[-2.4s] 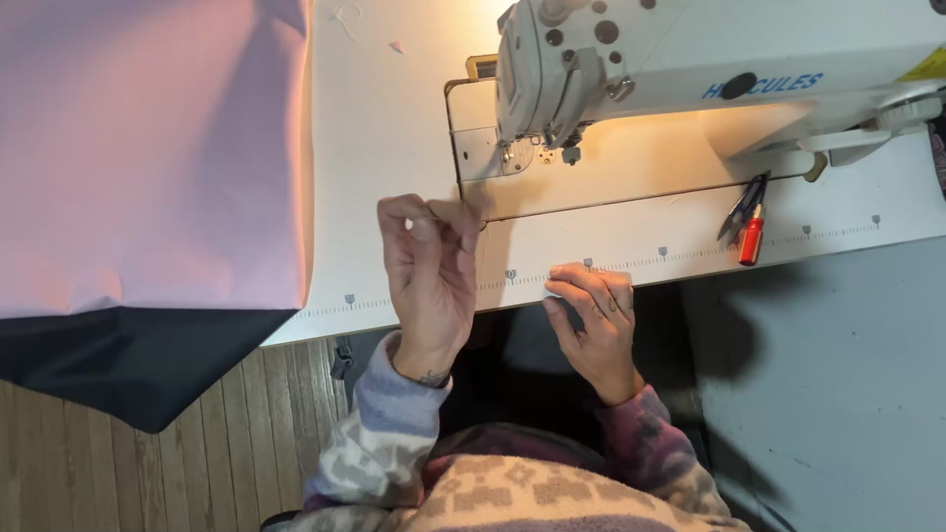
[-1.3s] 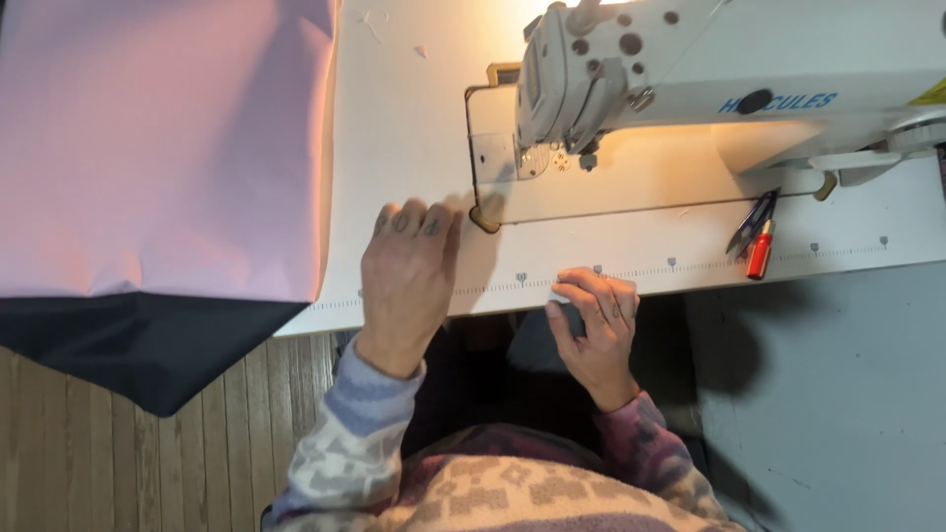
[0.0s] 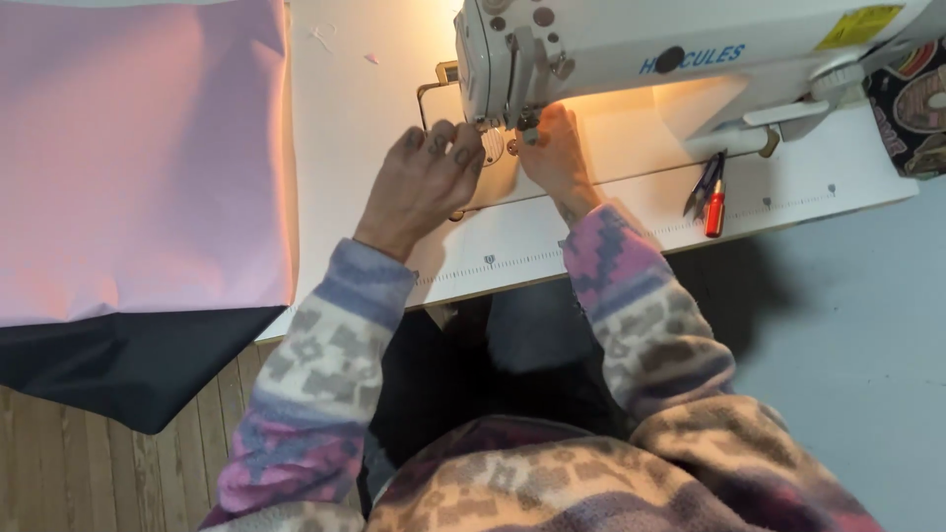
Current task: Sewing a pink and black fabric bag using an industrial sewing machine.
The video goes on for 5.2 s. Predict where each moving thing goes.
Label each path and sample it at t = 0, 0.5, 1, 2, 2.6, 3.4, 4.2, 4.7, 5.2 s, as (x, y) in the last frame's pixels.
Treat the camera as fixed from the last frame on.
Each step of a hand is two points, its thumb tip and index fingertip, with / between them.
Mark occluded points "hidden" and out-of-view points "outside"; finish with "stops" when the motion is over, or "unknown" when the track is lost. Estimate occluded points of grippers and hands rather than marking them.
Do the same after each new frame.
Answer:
blue thread snips: (705, 185) (705, 185) (705, 185) (705, 185) (705, 185) (678, 196) (493, 337) (480, 333) (660, 182)
white sewing thread: hidden hidden hidden (482, 340) (492, 364) (503, 376) (452, 307) (477, 312) (471, 304)
left hand: (469, 152)/(454, 149) (472, 257)/(504, 229) (455, 175)/(461, 150) (479, 343)/(469, 338) (484, 365)/(474, 357) (492, 389)/(479, 384) (445, 325)/(442, 325) (463, 338)/(458, 345) (486, 358)/(486, 368)
right hand: (522, 123)/(527, 135) (506, 300)/(499, 288) (518, 142)/(535, 136) (736, 183)/(723, 164) (761, 199)/(763, 165) (684, 209)/(683, 184) (509, 333)/(486, 345) (496, 338)/(490, 361) (635, 192)/(657, 166)

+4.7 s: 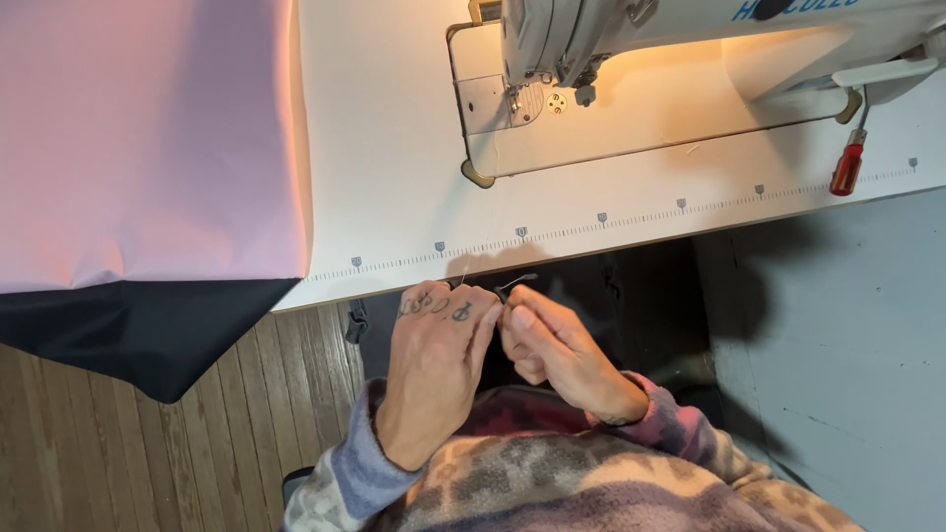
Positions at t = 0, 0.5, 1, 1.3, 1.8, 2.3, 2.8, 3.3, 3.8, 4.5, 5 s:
blue thread snips: (504, 299) (725, 135) (730, 118) stops
white sewing thread: (510, 282) (504, 274) (497, 265) (492, 260) hidden hidden hidden hidden (507, 82) stops
left hand: (493, 311)/(486, 319) (523, 342)/(522, 352) (459, 279)/(493, 306) (474, 270)/(510, 278) (398, 241)/(427, 237) (478, 62)/(471, 48) (477, 51)/(473, 48) (477, 53)/(473, 51) (511, 87)/(500, 71) (505, 87)/(496, 78) (503, 81)/(491, 72)
right hand: (526, 309)/(517, 333) (704, 146)/(738, 116) (493, 321)/(488, 283) (506, 274)/(515, 256) (566, 239)/(576, 230) (544, 112)/(548, 108) (524, 89)/(531, 85) (526, 88)/(533, 84) (522, 83)/(529, 80) (521, 87)/(529, 80) (517, 86)/(524, 86)

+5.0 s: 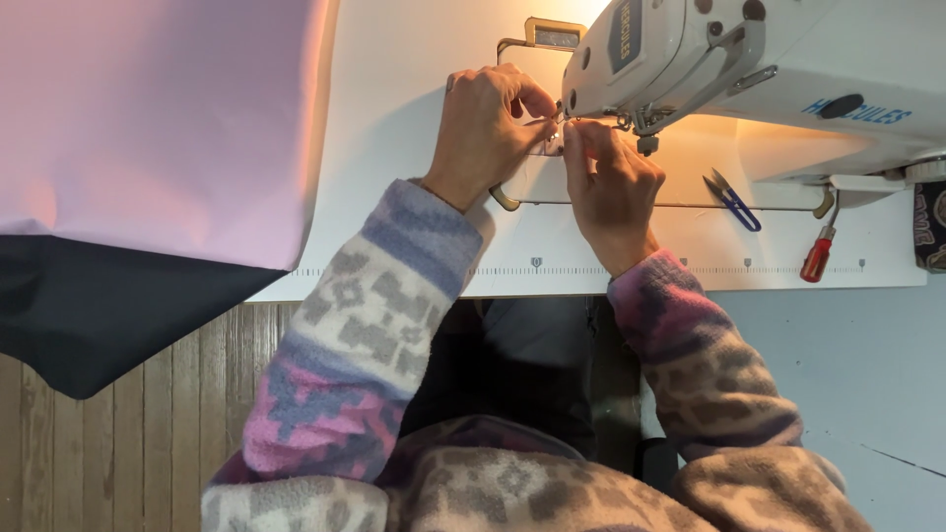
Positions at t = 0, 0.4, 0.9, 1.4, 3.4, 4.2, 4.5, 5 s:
white sewing thread: (562, 121) (565, 119) hidden hidden hidden hidden hidden (568, 139)
left hand: (558, 123)/(548, 112) (561, 124)/(556, 110) (522, 176)/(526, 147) (462, 318)/(461, 310) (486, 216)/(480, 226) (455, 159)/(461, 162) (464, 164)/(469, 164) (555, 145)/(550, 140)
right hand: (571, 132)/(577, 133) (570, 129)/(577, 129) (590, 172)/(612, 161) (611, 246)/(625, 233) (504, 256)/(516, 245) (491, 235)/(488, 217) (495, 239)/(487, 223) (618, 168)/(636, 148)

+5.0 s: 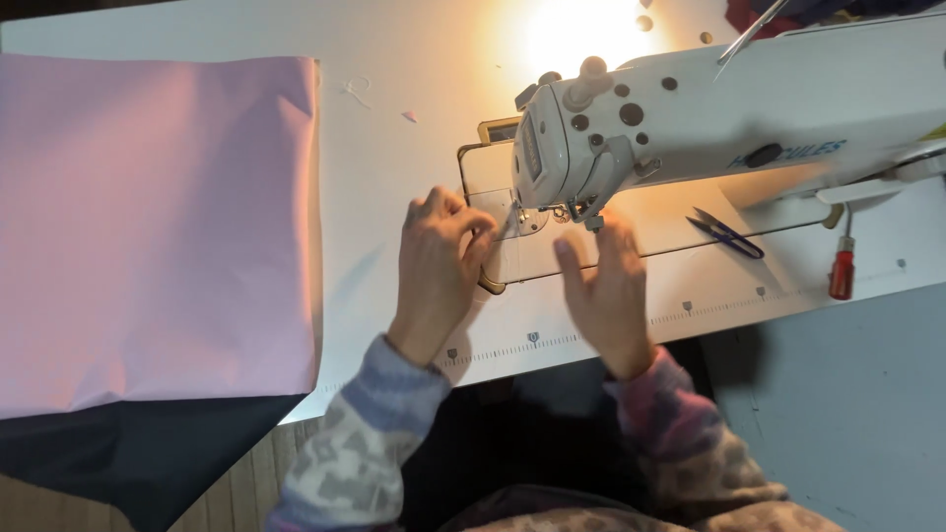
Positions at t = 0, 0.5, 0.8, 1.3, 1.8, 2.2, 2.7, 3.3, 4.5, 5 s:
white sewing thread: (506, 225) (518, 200) (515, 201) (510, 189) hidden hidden hidden hidden hidden hidden
left hand: (494, 233)/(489, 228) (511, 194)/(508, 196) (506, 198)/(506, 202) (504, 202)/(505, 206) (483, 202)/(490, 209) (477, 203)/(485, 211) (470, 203)/(482, 212) (470, 207)/(479, 215) (482, 197)/(485, 211) (507, 203)/(504, 204)
right hand: (559, 240)/(573, 219) (549, 226)/(554, 216) (516, 241)/(511, 218) (596, 212)/(587, 215) (565, 203)/(536, 194) (553, 201)/(523, 194) (560, 203)/(538, 199) (557, 202)/(537, 198) (585, 197)/(571, 187) (575, 218)/(570, 200)

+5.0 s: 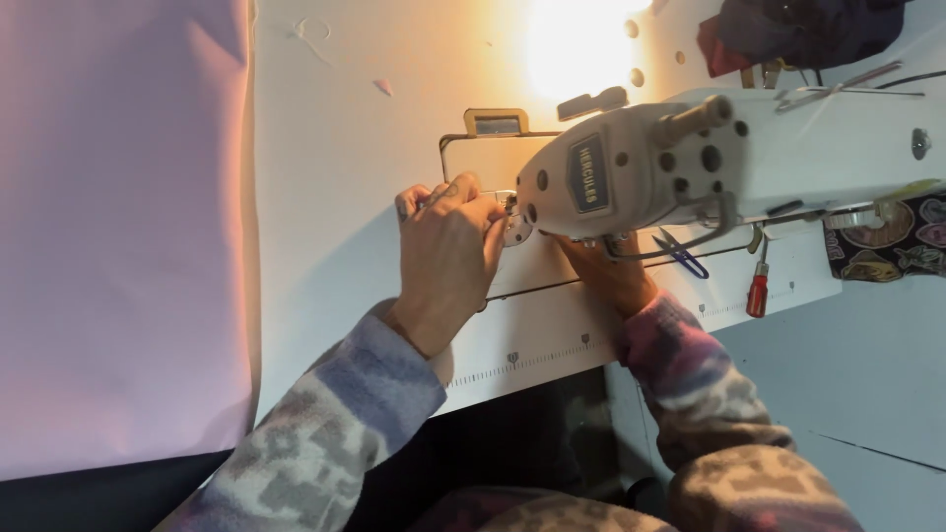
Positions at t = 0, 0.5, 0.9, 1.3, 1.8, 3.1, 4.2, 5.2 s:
pink and black fabric bag: (118, 259) (118, 259) (118, 259) (118, 259) (118, 259) (118, 259) (22, 354) outside
left hand: (507, 222)/(503, 223) (508, 223)/(501, 222) (501, 208)/(487, 185) (474, 203)/(470, 206) (496, 437)/(508, 398) (421, 307)/(427, 296) (302, 463)/(213, 420) (377, 444)/(334, 379)
right hand: (556, 235)/(553, 216) (563, 223)/(566, 210) (593, 237)/(601, 231) (674, 363)/(679, 361) (691, 380)/(698, 380) (556, 262)/(517, 235) (311, 252)/(278, 205) (352, 296)/(349, 281)

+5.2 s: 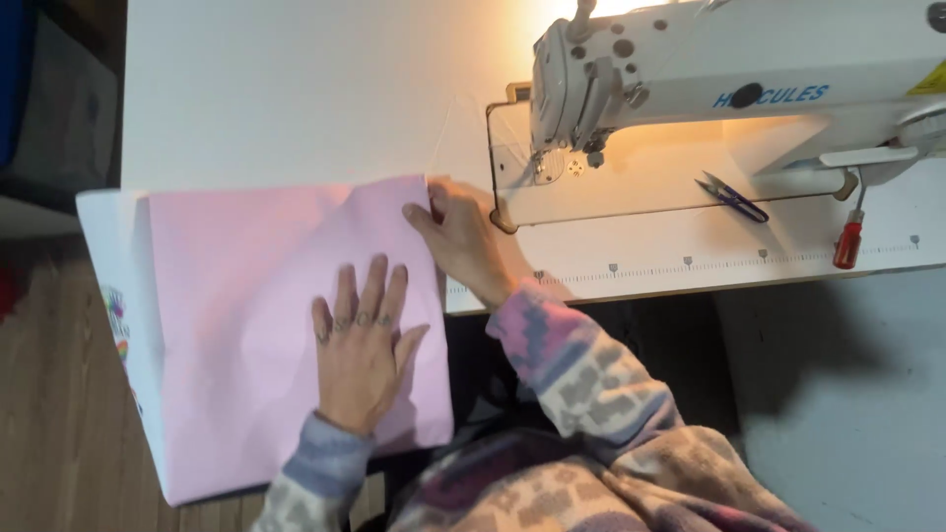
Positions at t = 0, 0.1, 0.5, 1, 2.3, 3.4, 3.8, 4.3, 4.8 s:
pink and black fabric bag: (281, 337) (287, 340) (281, 403) (400, 412) (385, 301) (398, 233) (389, 243) (375, 300) (352, 341)
left hand: (424, 321)/(395, 265) (409, 323)/(391, 277) (464, 196)/(441, 135) (212, 81)/(206, 58) (544, 195)/(533, 190) (534, 159)/(520, 158) (536, 160)/(524, 158) (533, 154)/(521, 148) (530, 153)/(520, 147)
right hand: (409, 205)/(413, 202) (411, 233)/(416, 238) (382, 315)/(400, 307) (500, 369)/(528, 364) (548, 214)/(545, 203) (547, 183)/(547, 170) (547, 262)/(553, 248) (544, 327)/(535, 321) (542, 352)/(523, 357)

